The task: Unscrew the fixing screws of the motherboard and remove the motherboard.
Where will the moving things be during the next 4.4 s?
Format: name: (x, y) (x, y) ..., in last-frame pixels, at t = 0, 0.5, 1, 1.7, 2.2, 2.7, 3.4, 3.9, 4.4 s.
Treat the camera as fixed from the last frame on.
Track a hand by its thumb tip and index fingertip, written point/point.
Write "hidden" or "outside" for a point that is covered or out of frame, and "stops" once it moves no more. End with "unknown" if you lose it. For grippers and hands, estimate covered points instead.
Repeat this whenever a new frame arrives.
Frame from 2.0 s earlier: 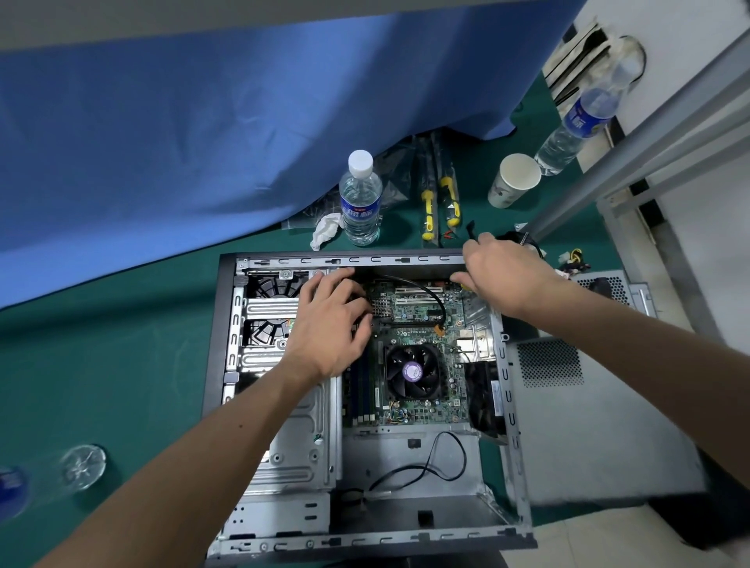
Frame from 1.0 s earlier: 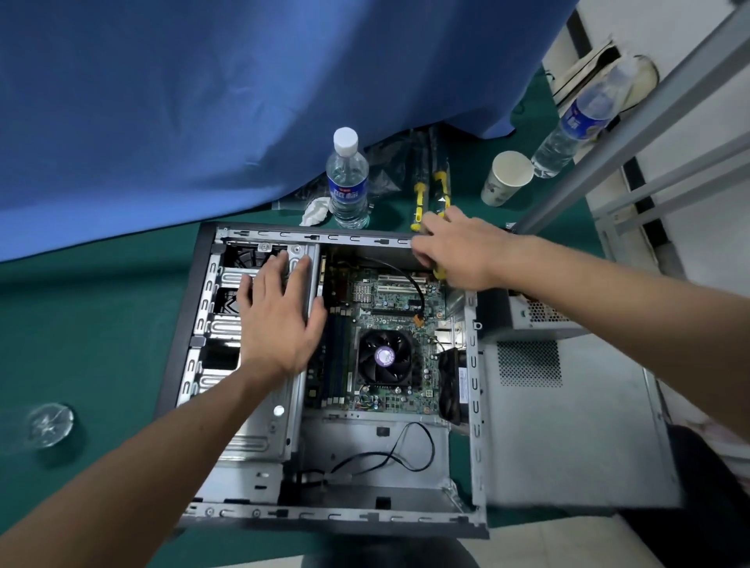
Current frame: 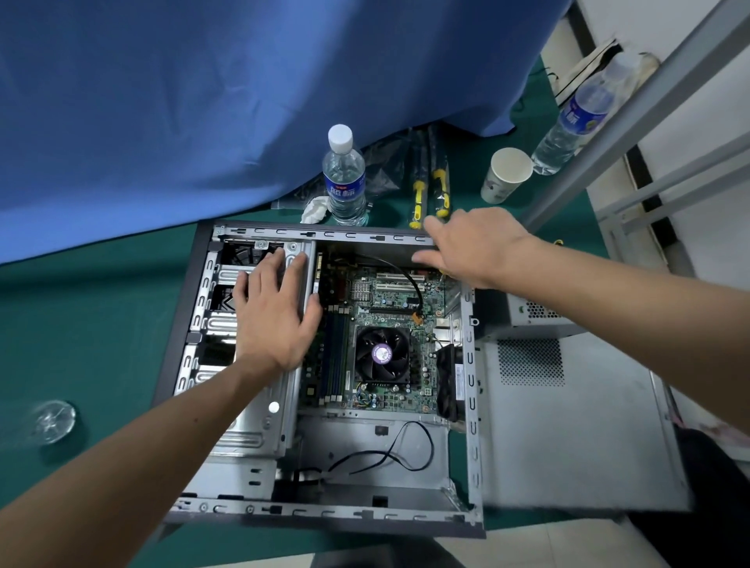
right hand: (421, 251)/(440, 228) (419, 245)/(443, 228) (439, 245)/(433, 230) (425, 262)/(434, 230) (427, 246)/(436, 225) (431, 242)/(441, 223) (433, 262)/(433, 234) (423, 254)/(438, 229) (445, 265)/(427, 243)

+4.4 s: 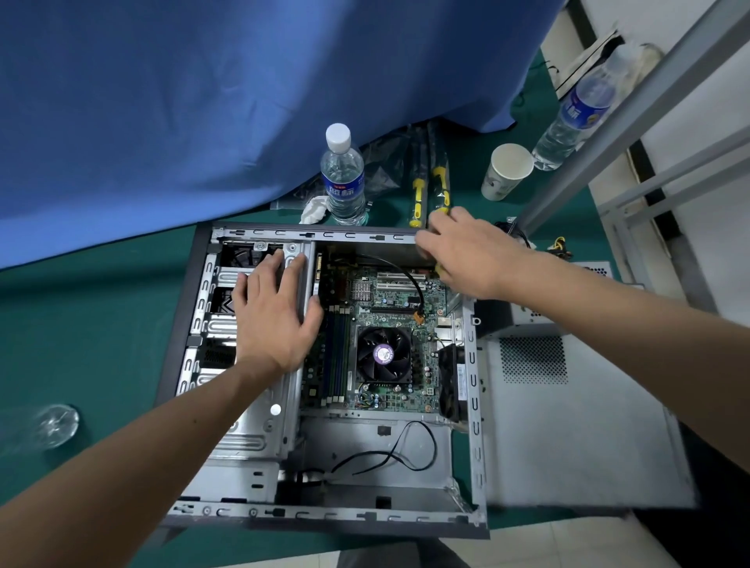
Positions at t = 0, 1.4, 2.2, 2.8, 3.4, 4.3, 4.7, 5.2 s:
yellow and green screwdriver: (441, 269) (440, 265) (436, 265) (454, 255) (506, 295) (520, 440) (517, 440) (553, 414)
left hand: (314, 294)/(298, 257) (314, 294)/(297, 259) (313, 295)/(295, 259) (313, 295)/(296, 257) (388, 339)/(374, 282) (450, 441)/(426, 449) (471, 457)/(454, 465) (448, 424)/(440, 382)
right hand: (446, 264)/(427, 243) (440, 254)/(432, 239) (436, 254)/(432, 239) (456, 239)/(458, 230) (562, 266)/(560, 269) (460, 470)/(467, 460) (475, 466)/(479, 461) (525, 423)/(525, 441)

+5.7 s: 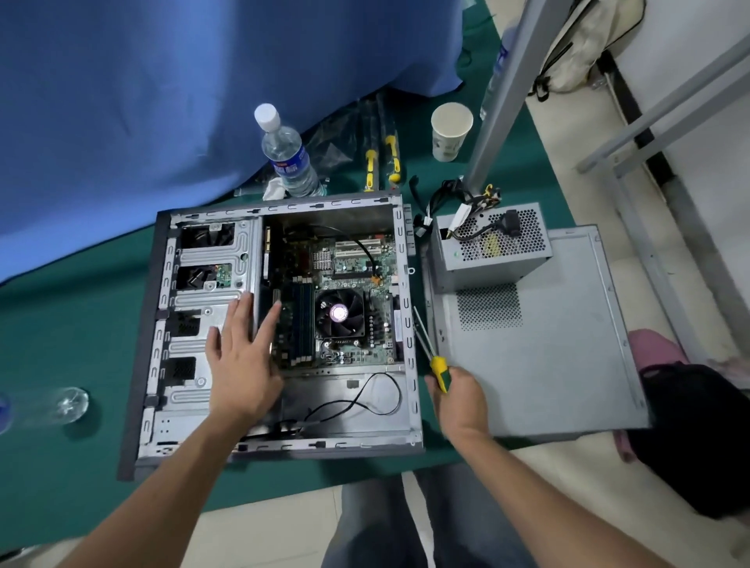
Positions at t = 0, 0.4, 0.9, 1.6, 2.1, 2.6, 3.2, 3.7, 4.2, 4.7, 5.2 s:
yellow and green screwdriver: (441, 369) (442, 372) (424, 339) (413, 306) (349, 242) hidden hidden hidden hidden (354, 257) (356, 253)
left hand: (265, 366)/(272, 302) (259, 372)/(271, 304) (249, 377)/(275, 319) (256, 335)/(238, 284) (251, 282)/(233, 239) stops
right hand: (430, 374)/(434, 384) (430, 374)/(436, 384) (396, 347)/(405, 354) (385, 323)/(402, 319) (336, 242)/(350, 228) (345, 245)/(355, 246) (347, 244)/(354, 246) (347, 238)/(340, 238) (332, 242)/(348, 233) (360, 248)/(336, 235) (360, 251)/(335, 240)

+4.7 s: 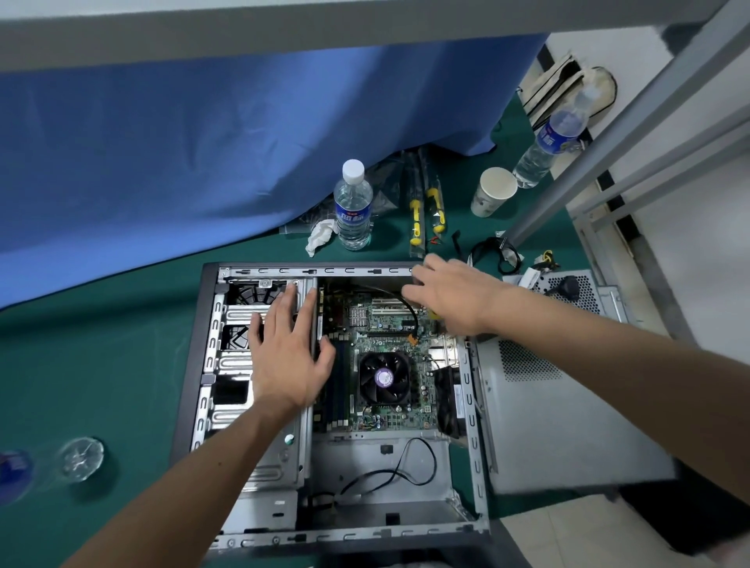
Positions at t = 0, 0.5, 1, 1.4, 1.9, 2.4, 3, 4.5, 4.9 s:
right hand: (443, 306)/(414, 290) (442, 308)/(415, 296) (418, 297)/(424, 279) (421, 304)/(426, 282) (417, 298)/(425, 281) (437, 307)/(424, 289) (416, 300)/(420, 283) (424, 312)/(424, 291) (421, 310)/(422, 288)

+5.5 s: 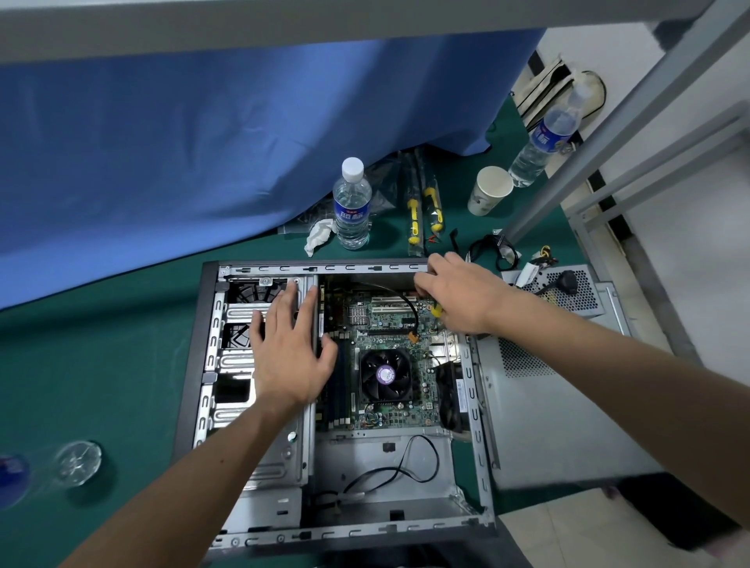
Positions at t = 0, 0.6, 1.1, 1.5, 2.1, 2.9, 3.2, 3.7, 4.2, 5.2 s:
yellow and green screwdriver: (436, 310) (436, 307) (482, 315) (500, 359) (519, 413) (509, 433) (524, 430) (495, 423) (511, 433) (467, 410)
small metal screw: hidden hidden (422, 339) (394, 353) hidden hidden hidden hidden hidden hidden
left hand: (326, 334)/(308, 288) (327, 332)/(308, 286) (328, 332)/(308, 288) (414, 373)/(406, 319) (419, 393)/(424, 387) (488, 446)/(494, 453) (463, 442)/(466, 431) (318, 403)/(291, 348) (318, 403)/(291, 347) (321, 366)/(302, 325)
right hand: (440, 307)/(422, 284) (439, 293)/(426, 273) (497, 301)/(499, 290) (540, 352)/(539, 349) (537, 454)/(512, 435) (476, 463)/(483, 466) (496, 448)/(496, 458) (484, 438)/(486, 449) (497, 447)/(502, 461) (455, 390)/(469, 400)

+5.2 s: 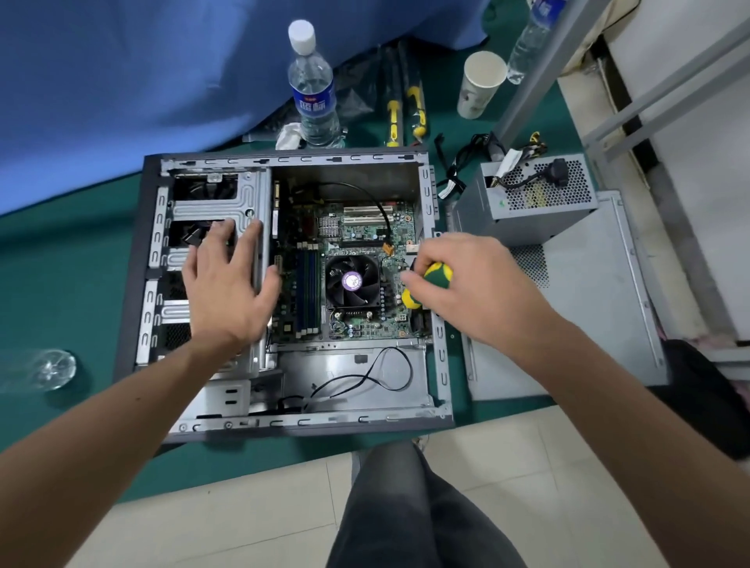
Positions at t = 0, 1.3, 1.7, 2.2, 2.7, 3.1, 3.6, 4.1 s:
yellow and green screwdriver: (417, 293) hidden (403, 300) (402, 309) (400, 318) (399, 325) stops
right hand: (404, 271)/(421, 283) (380, 283)/(396, 289) (388, 300)/(392, 299) (389, 306)/(388, 310) (383, 299)/(388, 297) (381, 302)/(389, 300) stops

